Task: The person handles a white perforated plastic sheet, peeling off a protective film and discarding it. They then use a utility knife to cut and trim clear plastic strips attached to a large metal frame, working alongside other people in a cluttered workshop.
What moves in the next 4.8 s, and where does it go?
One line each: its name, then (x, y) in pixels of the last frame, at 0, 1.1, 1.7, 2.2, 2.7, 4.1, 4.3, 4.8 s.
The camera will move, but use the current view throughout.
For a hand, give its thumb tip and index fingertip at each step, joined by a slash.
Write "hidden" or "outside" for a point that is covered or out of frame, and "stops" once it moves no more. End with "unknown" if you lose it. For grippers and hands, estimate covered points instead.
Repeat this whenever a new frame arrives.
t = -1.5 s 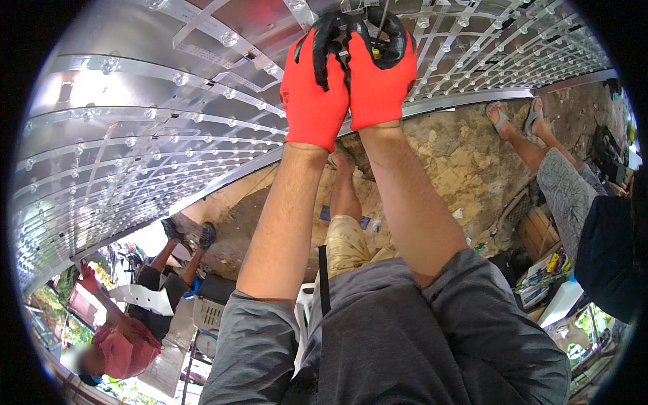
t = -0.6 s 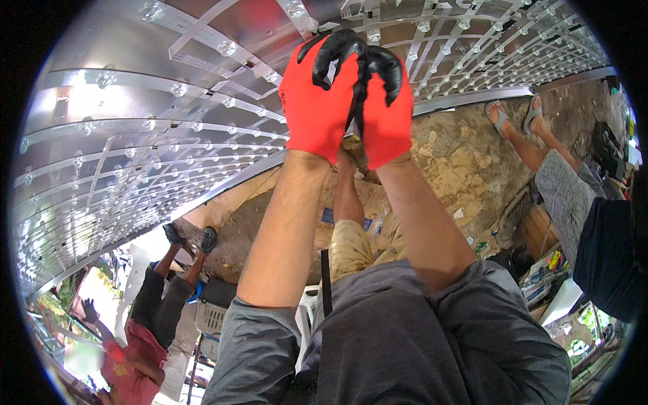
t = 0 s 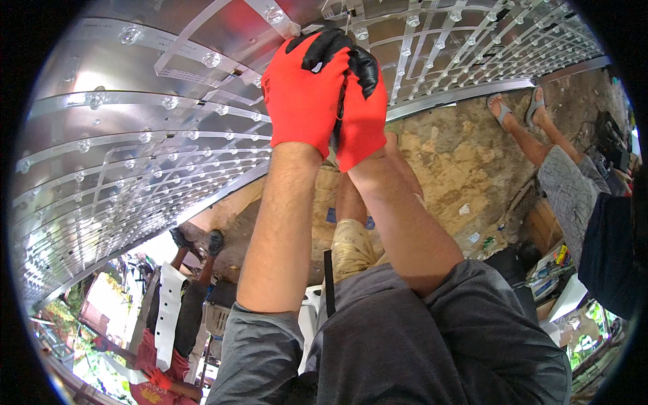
yellow and black screwdriver: (347, 28) (346, 40) (344, 42) (343, 43) (342, 52) hidden hidden hidden
white flat ribbon cable: (356, 22) (356, 22) (356, 22) (356, 22) (356, 22) (335, 18) (340, 17) (327, 20)
left hand: (344, 56)/(337, 40) (338, 63)/(333, 41) (345, 66)/(336, 46) (338, 66)/(333, 41) (338, 69)/(321, 40) (356, 44)/(323, 23) (356, 32)/(325, 25) (342, 31)/(311, 24)
right hand: (345, 70)/(338, 57) (342, 71)/(336, 62) (340, 74)/(331, 71) (341, 72)/(332, 61) (323, 94)/(322, 73) (357, 58)/(358, 43) (361, 61)/(360, 46) (404, 114)/(402, 102)

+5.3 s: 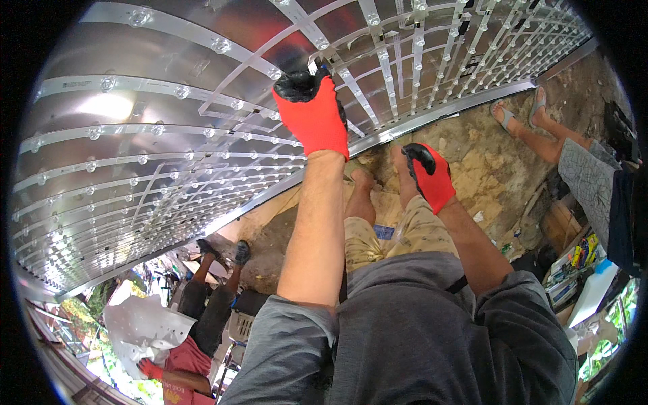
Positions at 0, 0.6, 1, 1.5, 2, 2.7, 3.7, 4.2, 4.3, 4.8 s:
yellow and black screwdriver: hidden (412, 116) (401, 109) (400, 100) (468, 158) (434, 61) (532, 70) (546, 47) (545, 41) (550, 33)
white flat ribbon cable: (313, 66) (318, 61) (324, 62) (324, 45) (383, 57) (428, 51) (513, 42) (514, 24) (507, 16) (502, 14)
left hand: (329, 71)/(306, 72) (323, 71)/(312, 64) (333, 76)/(325, 69) (332, 58)/(325, 54) (402, 86)/(392, 85) (454, 120)/(443, 112) (382, 255)/(362, 242) (411, 289)/(406, 286) (414, 280)/(408, 275) (409, 279)/(397, 272)
right hand: (412, 159)/(409, 150) (419, 118)/(409, 110) (411, 113)/(402, 105) (408, 98)/(398, 92) (475, 161)/(467, 155) (436, 67)/(443, 61) (536, 78)/(532, 68) (545, 46)/(540, 45) (541, 39)/(541, 39) (538, 12)/(538, 24)

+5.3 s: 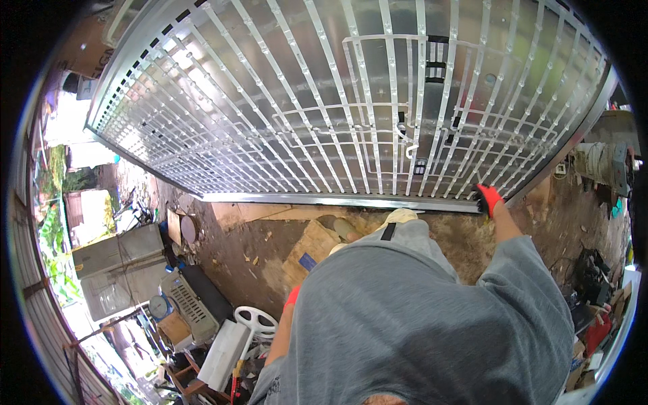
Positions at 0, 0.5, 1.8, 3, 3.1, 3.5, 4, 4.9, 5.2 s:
yellow and black screwdriver: (482, 190) (430, 198) (435, 295) (436, 286) (436, 286) (436, 286) (440, 284) (434, 286) (439, 277)
left hand: (311, 287)/(307, 288) (295, 235)/(294, 233) (352, 50)/(350, 40) (352, 40)/(353, 37) (351, 40)/(354, 36) (349, 49)/(345, 36) (354, 45)/(351, 40) stops
right hand: (477, 183)/(473, 188) (427, 194)/(425, 194) (434, 292)/(435, 288) (434, 284)/(436, 280) (433, 284)/(435, 280) (433, 284)/(434, 281) (437, 281)/(438, 277) (433, 283)/(432, 282) (437, 275)/(437, 273)

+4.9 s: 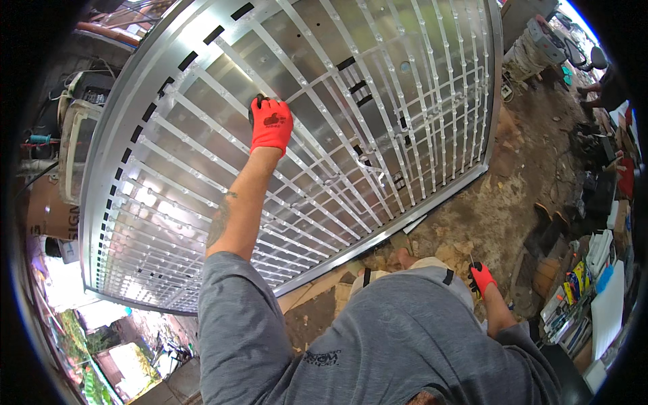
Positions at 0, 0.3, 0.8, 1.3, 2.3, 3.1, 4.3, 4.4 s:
yellow and black screwdriver: (473, 269) (472, 258) (473, 256) (472, 265) (468, 257) (472, 283) (463, 260) (460, 251)
left hand: (281, 113)/(279, 109) (284, 115)/(280, 109) (281, 119)/(272, 117) (286, 115)/(278, 118) (295, 104)/(281, 108) (291, 108)/(273, 111) (314, 123)/(309, 122) (315, 124)/(310, 123)
right hand: (470, 268)/(470, 267) (469, 258)/(469, 257) (470, 256)/(469, 256) (470, 263)/(470, 263) (466, 258)/(465, 258) (469, 277)/(468, 278) (454, 261)/(460, 253) (450, 253)/(457, 243)

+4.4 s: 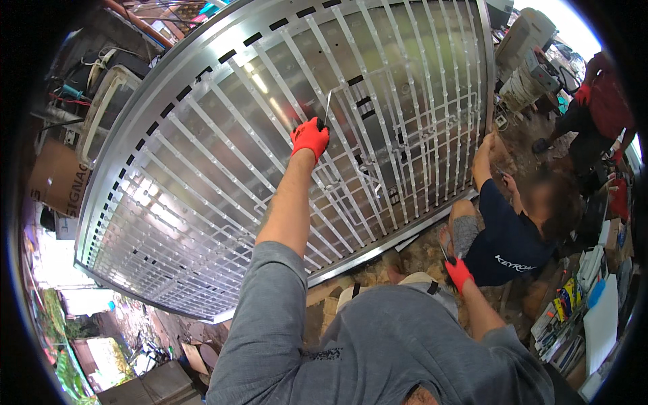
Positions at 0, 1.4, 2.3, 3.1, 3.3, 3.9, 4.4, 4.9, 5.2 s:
yellow and black screwdriver: (448, 261) (375, 150) (317, 186) (349, 197) (348, 190) (382, 222) (369, 263) (349, 259) (354, 266)
white flat ribbon cable: (329, 99) (344, 159) (340, 160) (331, 165) (334, 163) (349, 165) stops
left hand: (322, 134)/(318, 133) (335, 188)/(328, 176) (344, 201)/(340, 192) (321, 200)/(318, 192) (303, 213)/(300, 207) (270, 218)/(254, 213) (267, 214)/(257, 209) (268, 219)/(257, 214) (269, 215)/(263, 211)
right hand: (439, 262)/(445, 255) (365, 125)/(363, 131) (324, 168)/(318, 179) (338, 172)/(335, 180) (343, 164)/(335, 172) (371, 199)/(366, 206) (356, 247)/(355, 255) (336, 244)/(335, 251) (342, 251)/(341, 259)

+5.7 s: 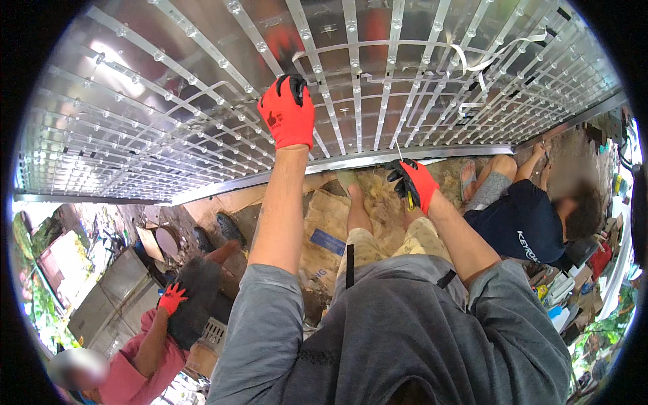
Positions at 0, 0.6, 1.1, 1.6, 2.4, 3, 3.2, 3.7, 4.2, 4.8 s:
yellow and black screwdriver: (408, 187) (412, 191) (404, 156) (325, 58) (312, 54) (320, 65) (326, 68) (315, 62) (318, 68) (344, 66)
white flat ribbon cable: (342, 46) (342, 46) (342, 46) (309, 52) (312, 58) (319, 62) (324, 65) (316, 69) (316, 69) (334, 76)
left hand: (307, 87)/(296, 77) (304, 67)/(292, 59) (303, 69)/(296, 61) (305, 70)/(301, 62) (307, 69)/(295, 61) (321, 80)/(315, 78) (326, 85)/(320, 81) (295, 83)/(287, 72) (318, 84)/(303, 75) (336, 99)/(328, 94)
right hand: (399, 162)/(392, 169) (404, 168)/(395, 173) (397, 150)/(393, 150) (328, 66)/(319, 47) (317, 64)/(317, 50) (334, 68)/(327, 60) (339, 73)/(326, 66) (333, 68)/(330, 63) (344, 73)/(333, 69) (356, 73)/(338, 59)

